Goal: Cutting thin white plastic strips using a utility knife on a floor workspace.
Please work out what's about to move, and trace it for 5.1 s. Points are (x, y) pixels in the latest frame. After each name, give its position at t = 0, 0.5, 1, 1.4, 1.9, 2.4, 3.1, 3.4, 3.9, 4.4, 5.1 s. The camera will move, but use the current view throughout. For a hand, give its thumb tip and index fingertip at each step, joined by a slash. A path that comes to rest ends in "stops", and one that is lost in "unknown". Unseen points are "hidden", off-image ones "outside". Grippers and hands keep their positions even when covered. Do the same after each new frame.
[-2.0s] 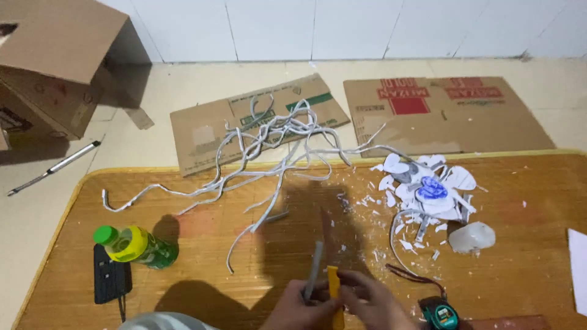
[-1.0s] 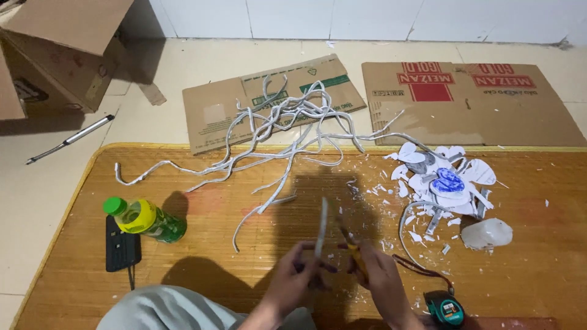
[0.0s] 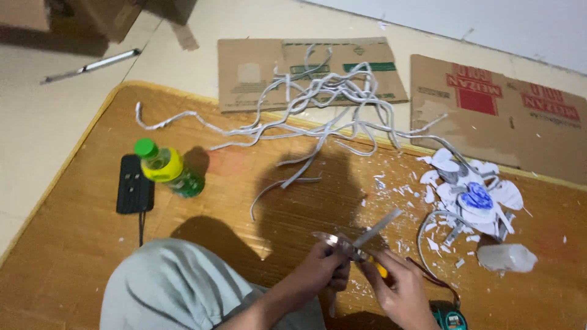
yellow-handled knife: (367, 258) (389, 254) (392, 259) (395, 253) (435, 242) (387, 260) (392, 261) (401, 258) (516, 236) (378, 263) (384, 262)
short white plastic strip: (347, 253) (366, 255) (365, 261) (362, 256) (358, 257) (355, 260) (352, 261) (352, 259) (351, 256) (351, 266) (358, 268)
left hand: (348, 247)/(353, 259) (368, 251)/(370, 258) (368, 253)/(368, 264) (365, 246)/(364, 257) (359, 240)/(359, 255) (360, 246)/(368, 257) (355, 241)/(367, 254) (358, 247)/(361, 252) (349, 241)/(351, 265) (361, 250)/(366, 269) (366, 255)/(361, 278)
right hand: (366, 267)/(364, 263) (390, 262)/(388, 265) (390, 265)/(388, 269) (390, 260)/(392, 265) (433, 246)/(431, 259) (381, 264)/(390, 281) (388, 266)/(397, 280) (395, 263)/(404, 275) (514, 236)/(498, 246) (369, 266)/(375, 277) (377, 266)/(378, 274)

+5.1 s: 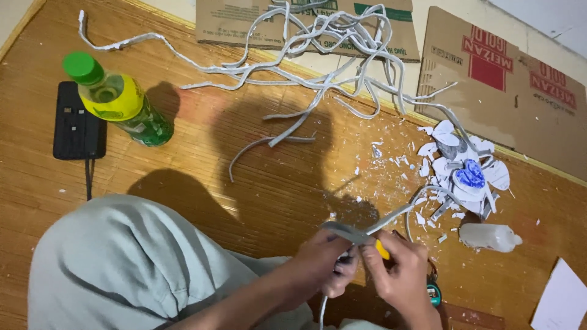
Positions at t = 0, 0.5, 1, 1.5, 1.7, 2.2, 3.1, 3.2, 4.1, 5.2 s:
yellow-handled knife: (372, 242) (365, 244) (376, 240) (386, 240) (443, 228) (372, 236) (368, 240) (372, 239) (426, 222) (370, 233)
short white plastic strip: (349, 248) (346, 249) (348, 242) (353, 242) (351, 235) (349, 242) (349, 243) (347, 242) (357, 244) (339, 253)
left hand: (359, 235)/(350, 259) (356, 241)/(356, 253) (356, 236)/(355, 247) (361, 235)/(363, 245) (351, 224)/(345, 246) (352, 227)/(349, 253) (355, 238)/(352, 255) (355, 231)/(348, 259) (358, 234)/(354, 254) (348, 233)/(359, 242)
right hand: (365, 246)/(363, 253) (356, 248)/(365, 260) (366, 242)/(376, 258) (379, 245)/(386, 251) (438, 235)/(431, 233) (365, 243)/(369, 257) (360, 244)/(359, 255) (364, 240)/(363, 251) (422, 229)/(413, 242) (365, 238)/(366, 254)

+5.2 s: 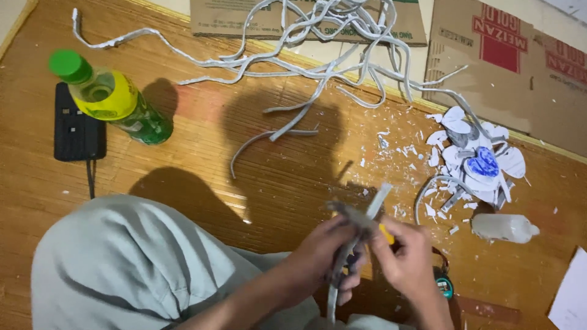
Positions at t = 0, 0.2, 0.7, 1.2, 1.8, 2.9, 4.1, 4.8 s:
yellow-handled knife: (377, 227) (369, 232) (373, 230) (381, 225) (462, 216) (419, 210) (471, 201) (396, 214)
left hand: (353, 228)/(366, 237) (357, 235)/(357, 250) (363, 225)/(336, 259) (359, 224)/(366, 242) (360, 225)/(348, 249) (359, 225)/(358, 249) (353, 223)/(346, 244) (352, 219)/(345, 242)
right hand: (372, 233)/(374, 249) (361, 234)/(371, 254) (368, 239)/(365, 240) (373, 230)/(381, 246) (460, 220)/(455, 243) (415, 223)/(415, 243) (470, 197)/(452, 225) (391, 218)/(396, 236)

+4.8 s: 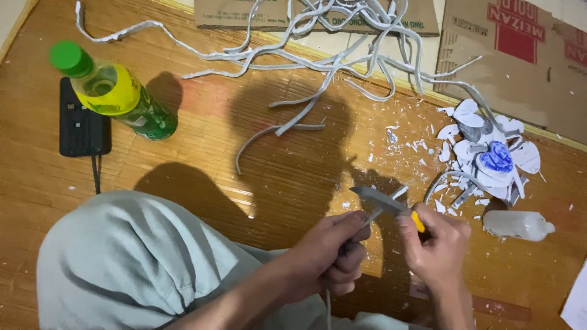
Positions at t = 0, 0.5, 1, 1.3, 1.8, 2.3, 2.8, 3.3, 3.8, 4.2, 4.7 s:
yellow-handled knife: (407, 212) (490, 213) (383, 223) (385, 223) (437, 201) (386, 223) (392, 222) (489, 199) (391, 226) (396, 224) (405, 222)
short white plastic strip: (349, 242) (351, 255) (352, 253) (354, 250) (354, 247) (345, 249) (345, 246) (350, 260) (349, 253) stops
left hand: (363, 216)/(355, 241) (371, 224)/(374, 252) (367, 219)/(379, 228) (367, 221)/(377, 231) (367, 217)/(376, 225) (369, 219)/(358, 247) (369, 219)/(390, 229) (374, 232)/(371, 251) (369, 235)/(359, 249) (370, 238)/(362, 247) (370, 237)/(381, 231)
right hand: (402, 216)/(406, 234) (483, 214)/(473, 234) (376, 226)/(375, 237) (379, 228)/(386, 245) (436, 204)/(427, 224) (378, 228)/(385, 245) (383, 223)/(388, 236) (484, 201)/(466, 228) (385, 231)/(391, 246) (390, 224)/(398, 245) (398, 222)/(401, 232)

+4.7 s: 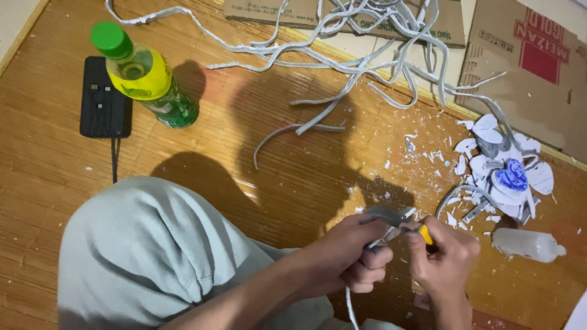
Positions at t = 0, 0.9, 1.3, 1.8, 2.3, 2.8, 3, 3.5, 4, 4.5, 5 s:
yellow-handled knife: (415, 226) (428, 225) (428, 225) (420, 224) (414, 226) (403, 227) (398, 227) (394, 229) (400, 226) (405, 225) (414, 224)
short white plastic strip: (367, 249) (367, 245) (367, 244) (369, 252) (370, 254) (356, 256) (357, 251) (358, 257) (358, 249) (358, 245) (358, 241)
left hand: (386, 239)/(398, 233) (389, 226)/(391, 232) (388, 226)/(388, 229) (387, 221)/(401, 227) (387, 227)/(386, 242) (388, 217)/(387, 245) (392, 219)/(374, 244) (387, 226)/(388, 241) (384, 223)/(374, 238) (379, 222)/(380, 235) (378, 214)/(376, 232)
right hand: (408, 226)/(410, 236) (419, 226)/(424, 240) (422, 227)/(428, 243) (413, 225)/(412, 229) (408, 225)/(404, 234) (396, 226)/(397, 244) (390, 229)/(392, 243) (385, 230)/(387, 244) (391, 227)/(397, 240) (397, 226)/(403, 237) (404, 227)/(413, 239)

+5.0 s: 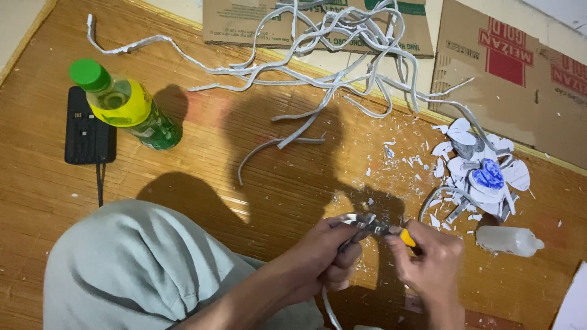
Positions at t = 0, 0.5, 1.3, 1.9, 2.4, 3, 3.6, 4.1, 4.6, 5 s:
yellow-handled knife: (397, 231) (403, 231) (385, 231) (391, 231) (416, 252) (443, 238) (380, 252) (444, 223) (384, 250) (398, 240)
short white plastic strip: (340, 251) (341, 250) (339, 259) (342, 255) (355, 283) (366, 266) (359, 262) (364, 264) (360, 258) (357, 255)
left hand: (358, 223)/(356, 241) (356, 230)/(355, 238) (362, 234)/(363, 248) (358, 231)/(361, 241) (373, 249)/(366, 276) (376, 252)/(367, 273) (367, 254)/(373, 258) (368, 243)/(363, 271) (373, 249)/(379, 262) (367, 238)/(361, 255)
right hand: (387, 235)/(398, 245) (394, 234)/(401, 243) (377, 231)/(386, 248) (383, 233)/(392, 243) (391, 264)/(383, 239) (430, 246)/(423, 223) (373, 263)/(383, 271) (442, 232)/(431, 244) (379, 258)/(386, 267) (393, 247)/(393, 249)

